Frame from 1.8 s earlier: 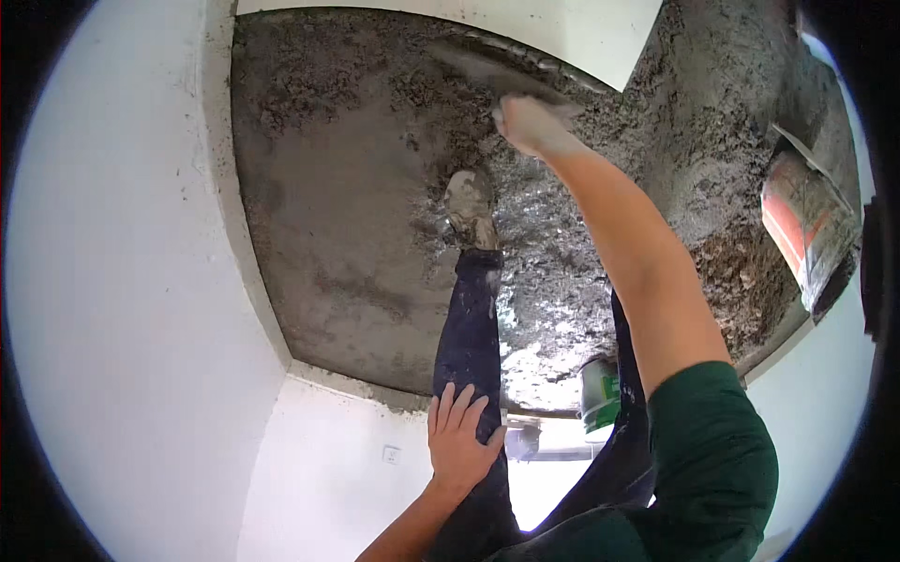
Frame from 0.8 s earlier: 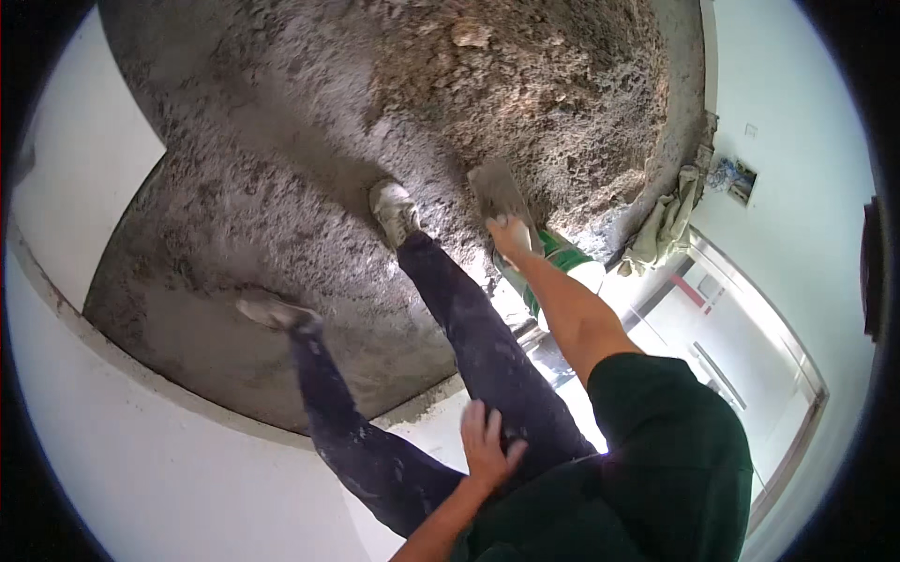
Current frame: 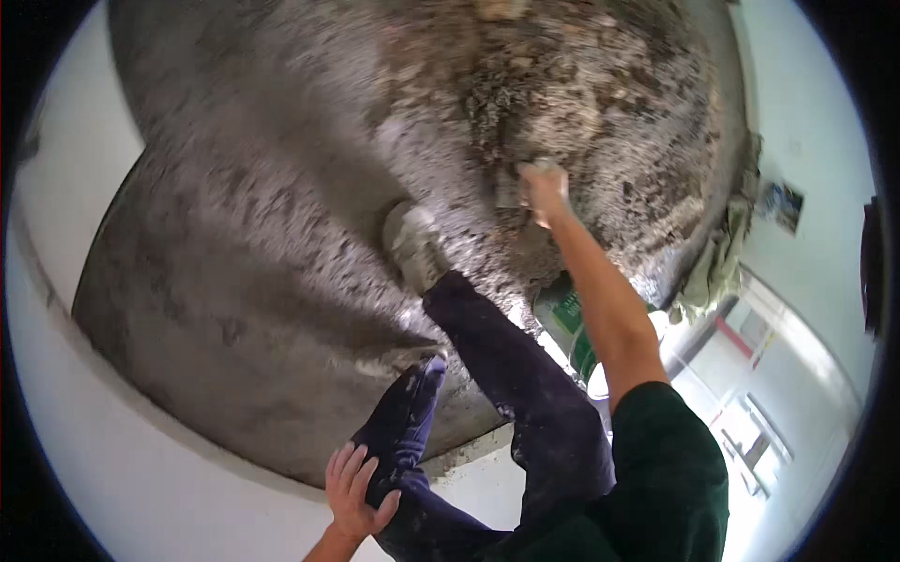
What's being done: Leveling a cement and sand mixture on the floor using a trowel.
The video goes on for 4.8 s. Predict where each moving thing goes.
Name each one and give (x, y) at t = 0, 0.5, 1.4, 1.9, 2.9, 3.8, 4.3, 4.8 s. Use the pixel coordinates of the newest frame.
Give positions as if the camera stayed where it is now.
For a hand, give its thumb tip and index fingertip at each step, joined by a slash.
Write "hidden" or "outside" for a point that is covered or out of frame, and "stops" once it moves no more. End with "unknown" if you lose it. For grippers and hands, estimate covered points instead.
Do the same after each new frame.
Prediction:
rectangular steel trowel: (520, 162) (263, 222) (508, 93) (263, 183) (478, 94) (576, 24) (383, 74) (644, 161)
left hand: (396, 493)/(373, 461) (436, 500)/(408, 480) (285, 406)/(271, 384) (282, 398)/(265, 378) (293, 411)/(272, 397) (273, 409)/(261, 394) (268, 406)/(256, 391) (258, 392)/(250, 372)
right hand: (521, 168)/(529, 174) (286, 259)/(288, 240) (499, 105)/(520, 94) (300, 228)/(306, 207) (457, 112)/(475, 92) (538, 39)/(562, 41) (386, 116)/(402, 106) (591, 172)/(605, 179)

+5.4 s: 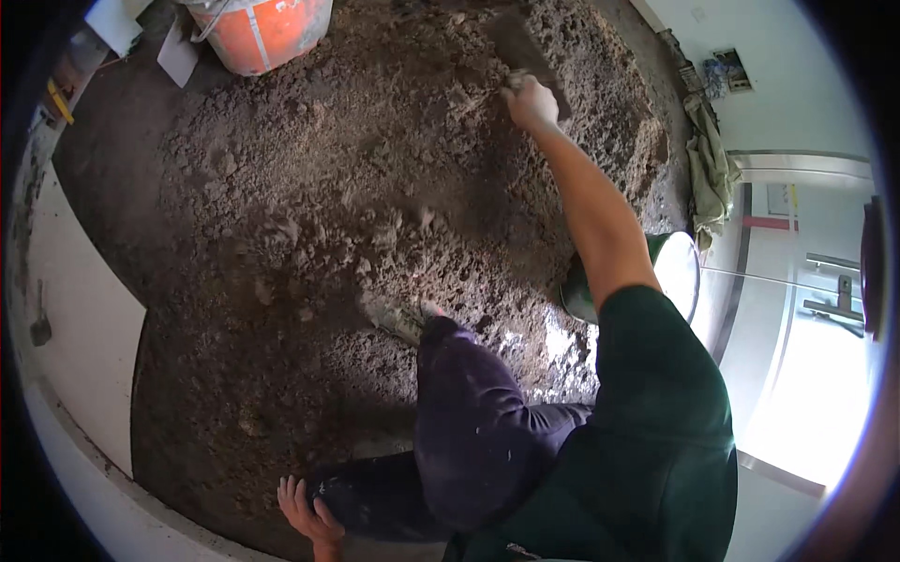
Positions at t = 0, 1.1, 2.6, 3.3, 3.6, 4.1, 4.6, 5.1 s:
rectangular steel trowel: (526, 66) (440, 173) (499, 89) (441, 71) (465, 32) (352, 164) (286, 361) (446, 209)
left hand: (316, 492)/(302, 476) (351, 516)/(334, 499) (379, 528)/(357, 510) (356, 509)/(340, 493) (368, 517)/(349, 502) (379, 531)/(359, 516) (383, 531)/(361, 517) (391, 528)/(369, 514)
right hand: (501, 102)/(515, 98) (446, 213)/(460, 197) (487, 120)/(503, 102) (433, 117)/(437, 108) (454, 55)/(470, 45) (349, 196)/(358, 182) (330, 382)/(319, 375) (474, 228)/(474, 216)

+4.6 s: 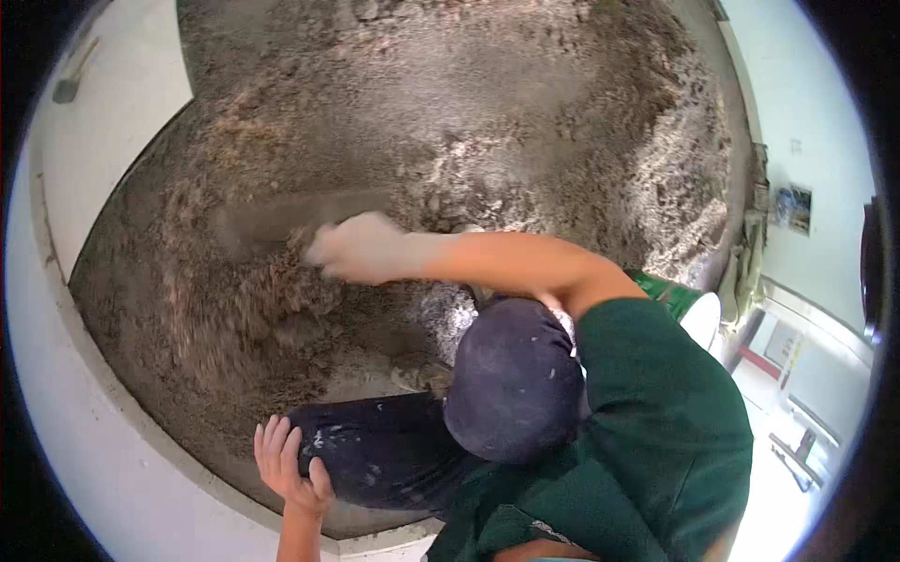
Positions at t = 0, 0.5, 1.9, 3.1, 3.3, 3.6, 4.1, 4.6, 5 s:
rectangular steel trowel: (307, 216) (527, 170) (687, 147) (304, 208) (267, 321) (238, 386) (190, 353) (289, 397) (239, 443)
left hand: (317, 457)/(297, 430) (329, 457)/(311, 430) (319, 458)/(299, 431) (378, 517)/(358, 503) (413, 541)/(394, 528) (370, 522)/(347, 512) (303, 484)/(283, 480) (365, 522)/(362, 517) (438, 551)/(437, 541)
right hand: (341, 263)/(331, 251) (543, 199)/(547, 190) (659, 154)/(672, 160) (324, 243)/(333, 220) (296, 350)/(300, 327) (271, 406)/(261, 392) (225, 363)/(211, 341) (307, 396)/(291, 370) (253, 443)/(240, 421)

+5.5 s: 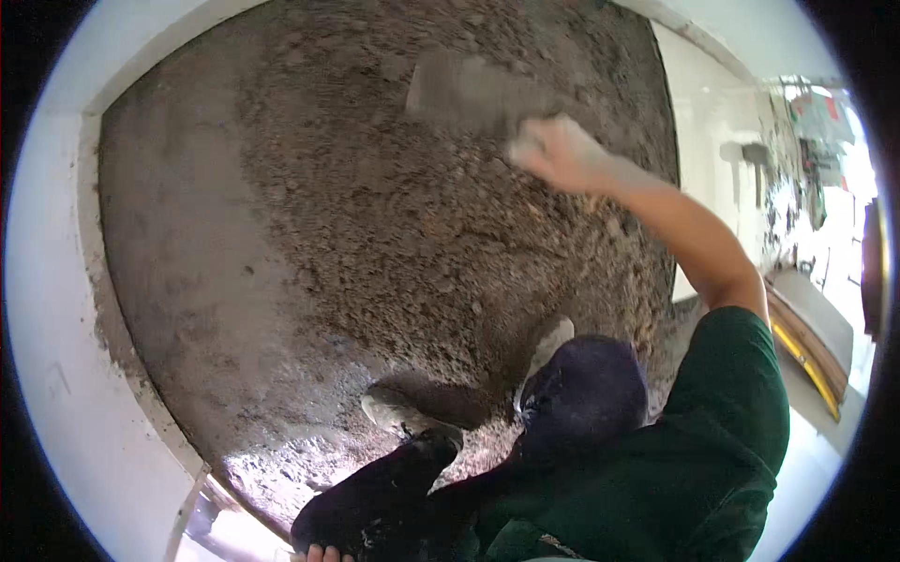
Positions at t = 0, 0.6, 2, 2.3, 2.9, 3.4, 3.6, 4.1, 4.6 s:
rectangular steel trowel: (489, 101) (554, 107) (488, 126) (472, 9) (470, 25) (498, 22) (464, 3) (596, 34) (627, 44)
left hand: outside/(346, 556) (377, 536)/(352, 514) (375, 560)/(350, 541) (381, 556)/(356, 539) outside/(361, 558) outside/(360, 552) (372, 538)/(348, 518) (375, 538)/(350, 517) (378, 497)/(347, 474)
right hand: (509, 154)/(531, 149) (546, 139)/(561, 144) (506, 167)/(518, 154) (451, 30)/(463, 35) (446, 54)/(453, 61) (453, 12)/(450, 16) (428, 0)/(428, 4) (578, 10)/(574, 21) (612, 30)/(614, 46)

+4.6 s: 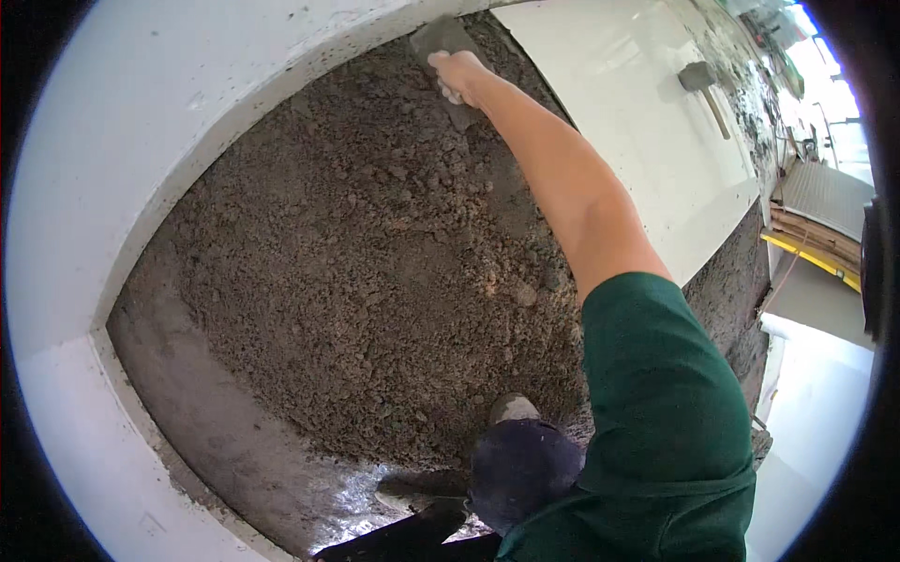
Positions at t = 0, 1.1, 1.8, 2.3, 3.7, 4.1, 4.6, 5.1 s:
rectangular steel trowel: (453, 67) (313, 141) (306, 130) (235, 226) (532, 119) (383, 341) (546, 270) (598, 239)
left hand: outside outside outside outside outside outside/(323, 552) outside/(334, 549) outside/(335, 557)
right hand: (428, 65)/(441, 81) (313, 183)/(308, 179) (274, 186)/(276, 167) (256, 249)/(255, 235) (481, 138)/(500, 128) (427, 360)/(429, 342) (526, 306)/(538, 299) (573, 262)/(578, 265)

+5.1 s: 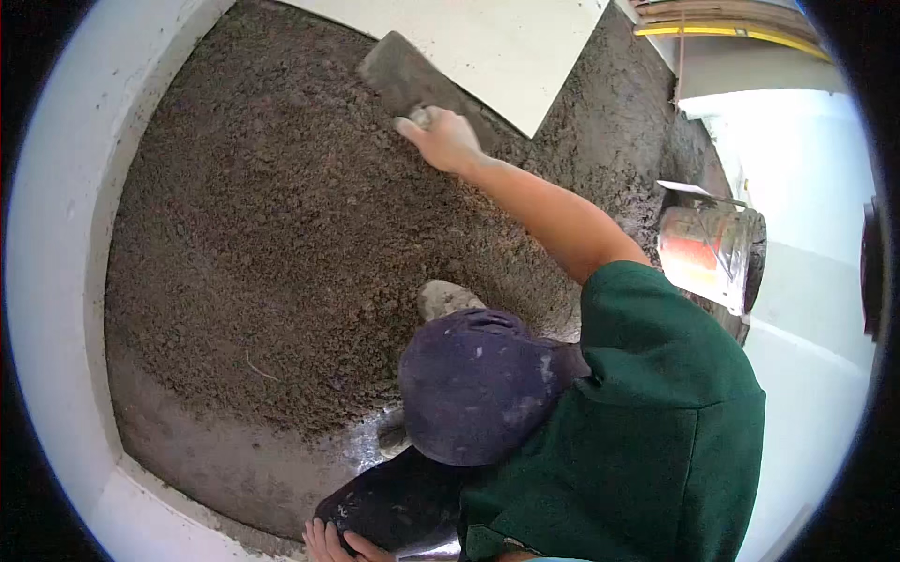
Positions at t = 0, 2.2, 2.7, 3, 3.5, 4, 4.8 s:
rectangular steel trowel: (426, 94) (546, 211) (384, 227) (317, 26) (295, 6) (215, 96) (292, 57)
left hand: (345, 534)/(329, 524) (330, 518)/(316, 508) (344, 525)/(326, 514) (371, 545)/(349, 535) (360, 550)/(344, 542) (367, 544)/(356, 539) (365, 548)/(355, 542)
right hand: (407, 124)/(425, 129) (520, 206)/(518, 215) (388, 256)/(398, 242) (299, 61)/(313, 59) (275, 35)/(282, 24) (224, 130)/(229, 124) (269, 68)/(270, 71)

